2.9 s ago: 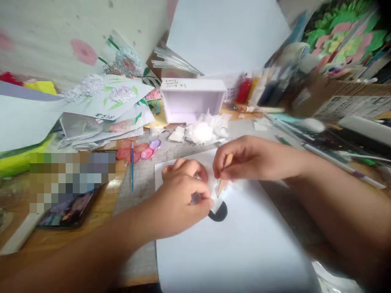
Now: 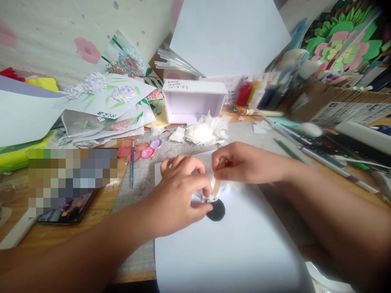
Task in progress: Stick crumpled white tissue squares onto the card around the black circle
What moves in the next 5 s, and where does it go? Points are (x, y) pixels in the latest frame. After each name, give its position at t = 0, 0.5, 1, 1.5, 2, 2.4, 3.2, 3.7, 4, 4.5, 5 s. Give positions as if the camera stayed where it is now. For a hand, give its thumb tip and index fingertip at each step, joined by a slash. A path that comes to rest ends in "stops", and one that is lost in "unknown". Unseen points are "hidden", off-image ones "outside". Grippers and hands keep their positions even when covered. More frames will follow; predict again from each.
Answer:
wooden stick tool: (219, 178) (219, 175) (238, 127) (236, 139) (239, 136) (242, 153) (222, 177) (230, 166) (240, 122) (231, 130) (234, 129)
left hand: (206, 202)/(207, 198) (205, 188)/(206, 193) (204, 196)/(217, 201) (205, 194)/(215, 197) (204, 194)/(216, 197) (206, 195)/(215, 197) (205, 196)/(215, 198) (206, 194)/(214, 195) (211, 215)/(223, 208) (208, 202)/(218, 194) (206, 193)/(213, 190)
right hand: (220, 176)/(224, 176) (217, 176)/(220, 177) (238, 122)/(240, 123) (234, 130)/(241, 130) (235, 132)/(241, 132) (236, 147)/(243, 147) (220, 179)/(223, 182) (226, 162)/(230, 164) (239, 117)/(245, 120) (230, 128)/(230, 130) (227, 128)/(234, 128)

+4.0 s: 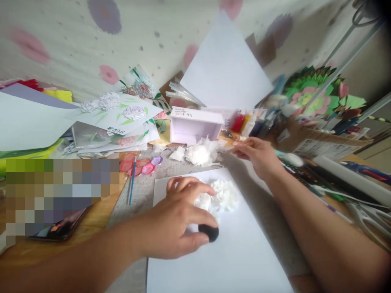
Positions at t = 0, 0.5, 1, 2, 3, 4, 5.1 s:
wooden stick tool: (235, 148) (227, 154) (230, 153) (233, 156) (252, 227) (244, 221) (260, 197)
left hand: (206, 237)/(218, 230) (204, 222)/(214, 215) (202, 213)/(209, 210) (199, 211)/(208, 209) (217, 217)/(215, 222) (211, 211)/(213, 220) (205, 222)/(216, 227)
right hand: (234, 144)/(239, 147) (226, 152)/(227, 154) (224, 153)/(230, 153) (233, 153)/(238, 152) (246, 227)/(259, 238) (234, 220)/(238, 225) (258, 195)/(264, 201)

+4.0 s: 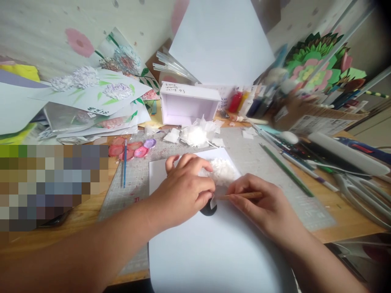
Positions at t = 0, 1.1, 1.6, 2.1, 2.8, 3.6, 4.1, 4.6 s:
wooden stick tool: (241, 196) (257, 172) (231, 132) (224, 135) (222, 135) (244, 154) (269, 175) (241, 207)
white tissue square: hidden hidden hidden hidden hidden hidden (228, 179) (215, 201)
left hand: (208, 189)/(211, 198) (203, 200)/(213, 203) (202, 197)/(204, 202) (201, 196)/(206, 200) (201, 194)/(209, 197) (203, 196)/(208, 192) (205, 213)/(211, 217) (204, 199)/(211, 203)
right hand: (231, 195)/(235, 200) (255, 170)/(261, 176) (224, 134)/(229, 135) (219, 138)/(226, 136) (219, 133)/(224, 134) unknown

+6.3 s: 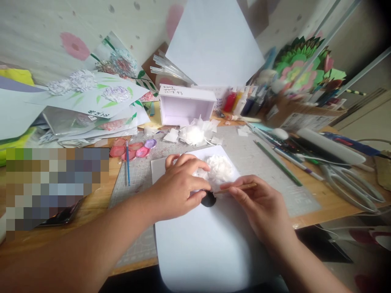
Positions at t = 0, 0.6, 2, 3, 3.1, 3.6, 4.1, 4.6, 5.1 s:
wooden stick tool: (236, 188) (240, 189) (230, 130) (233, 139) (231, 134) (227, 133) (234, 162) (222, 169) (211, 182)
white tissue square: hidden hidden hidden hidden (221, 131) (218, 132) (212, 181) (202, 189) (201, 189)
left hand: (202, 190)/(211, 195) (204, 198)/(212, 204) (198, 176)/(206, 182) (188, 162)/(200, 153) (188, 161)/(199, 154) (188, 164)/(199, 159) (206, 184)/(209, 145) (193, 186)/(198, 183) (198, 183)/(202, 183)
right hand: (231, 187)/(233, 188) (238, 183)/(240, 185) (225, 129)/(228, 133) (229, 140)/(229, 140) (226, 136)/(227, 137) (223, 131)/(227, 135) (230, 162)/(236, 166) (214, 172)/(221, 179) (203, 185)/(209, 192)

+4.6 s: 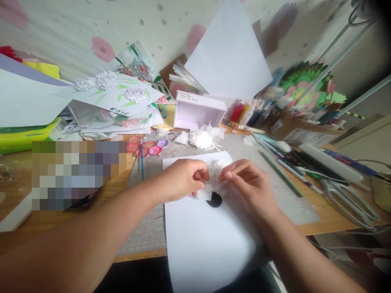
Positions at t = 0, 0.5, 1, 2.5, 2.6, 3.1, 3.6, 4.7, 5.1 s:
wooden stick tool: (232, 172) (220, 183) (216, 182) (238, 126) (235, 141) (211, 183) (212, 179) (235, 146) (209, 136)
left hand: (202, 186)/(206, 183) (206, 183)/(210, 184) (202, 186)/(202, 190) (193, 151)/(194, 143) (199, 152)/(200, 141) (196, 154)/(200, 151) (193, 156)/(199, 153) (190, 153)/(196, 152) (179, 141)/(185, 142)
right hand: (225, 174)/(230, 181) (213, 185)/(219, 192) (213, 182)/(219, 189) (232, 122)/(235, 130) (231, 138)/(236, 144) (208, 180)/(211, 187) (210, 179)/(213, 186) (231, 143)/(234, 149) (204, 133)/(209, 138)

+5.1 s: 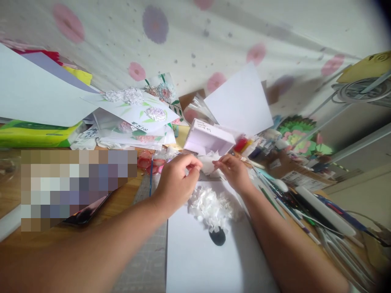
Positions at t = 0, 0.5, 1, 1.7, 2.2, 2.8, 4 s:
wooden stick tool: (220, 164) (232, 160) (251, 200) (237, 225) (227, 224) (245, 228) (226, 224)
white tissue square: (208, 166) (213, 166) (220, 216) (223, 226) (217, 229) (225, 233) (218, 227)
left hand: (196, 167)/(203, 169) (199, 173)/(205, 170) (225, 211)/(222, 211) (219, 227)/(218, 230) (215, 223)/(216, 227) (217, 231)/(220, 229) (214, 199)/(215, 200)
right hand: (216, 161)/(220, 166) (230, 156)/(231, 162) (249, 197)/(251, 205) (232, 227)/(234, 236) (229, 229)/(229, 235) (239, 229)/(242, 239) (225, 220)/(227, 233)

